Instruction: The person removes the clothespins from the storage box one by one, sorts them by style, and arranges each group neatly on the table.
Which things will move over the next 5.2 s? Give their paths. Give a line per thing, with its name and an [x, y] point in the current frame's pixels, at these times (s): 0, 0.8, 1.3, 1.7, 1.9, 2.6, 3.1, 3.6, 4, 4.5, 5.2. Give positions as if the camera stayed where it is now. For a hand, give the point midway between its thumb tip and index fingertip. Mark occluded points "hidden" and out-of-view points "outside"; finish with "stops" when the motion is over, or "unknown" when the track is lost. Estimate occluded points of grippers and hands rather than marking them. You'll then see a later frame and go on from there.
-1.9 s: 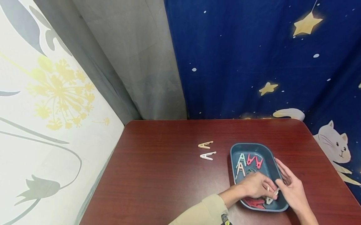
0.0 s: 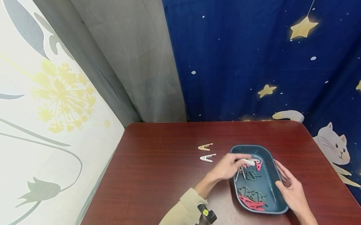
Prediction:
light grey clothespin: [250, 162] [228, 153] [216, 157] [211, 162] [210, 166] [209, 171] stops
left hand: [246, 160] [222, 154] [209, 156] [203, 162] [201, 165] [200, 169] [199, 170] [199, 170] [199, 170] [199, 169] [196, 165]

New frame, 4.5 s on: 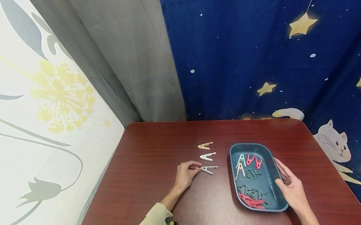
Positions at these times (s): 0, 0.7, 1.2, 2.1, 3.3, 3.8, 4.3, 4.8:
mint green clothespin: [241, 159] [241, 159] [241, 159] [241, 159] hidden [250, 162] [253, 164] [254, 165]
left hand: [199, 168] [195, 164] [189, 138] [228, 135] [245, 154] [250, 160] [252, 164] [253, 166]

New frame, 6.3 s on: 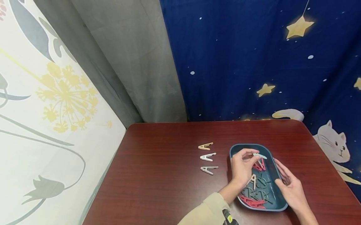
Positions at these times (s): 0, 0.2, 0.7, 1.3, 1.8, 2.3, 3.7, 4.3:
mint green clothespin: [259, 157] [259, 155] [258, 152] [257, 148] [252, 146] [238, 147] [209, 174] [210, 182]
left hand: [257, 154] [256, 152] [250, 150] [247, 149] [242, 149] [229, 151] [198, 175] [200, 182]

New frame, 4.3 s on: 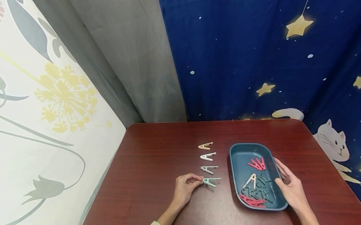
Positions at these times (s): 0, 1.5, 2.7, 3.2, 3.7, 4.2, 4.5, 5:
left hand: [200, 182] [200, 181] [201, 138] [222, 134] [242, 144] [253, 154] [257, 160] [259, 172]

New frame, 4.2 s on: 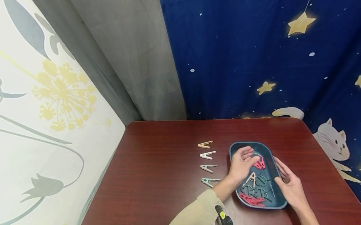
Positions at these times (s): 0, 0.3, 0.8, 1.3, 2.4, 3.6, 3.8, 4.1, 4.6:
beige clothespin: [251, 179] [251, 179] [251, 179] [253, 180] [258, 176] [264, 166] [265, 165] [266, 161] [262, 156]
left hand: [253, 153] [257, 159] [259, 171] [256, 176] [260, 175] [263, 162] [261, 160] [259, 157] [253, 155]

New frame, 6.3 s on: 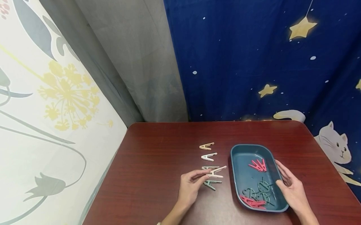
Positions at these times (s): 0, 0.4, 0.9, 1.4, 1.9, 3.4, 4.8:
beige clothespin: [215, 173] [214, 187] [212, 198] [212, 199] [212, 200] [211, 199] hidden
left hand: [207, 176] [204, 188] [201, 196] [202, 195] [202, 195] [186, 165] [241, 145]

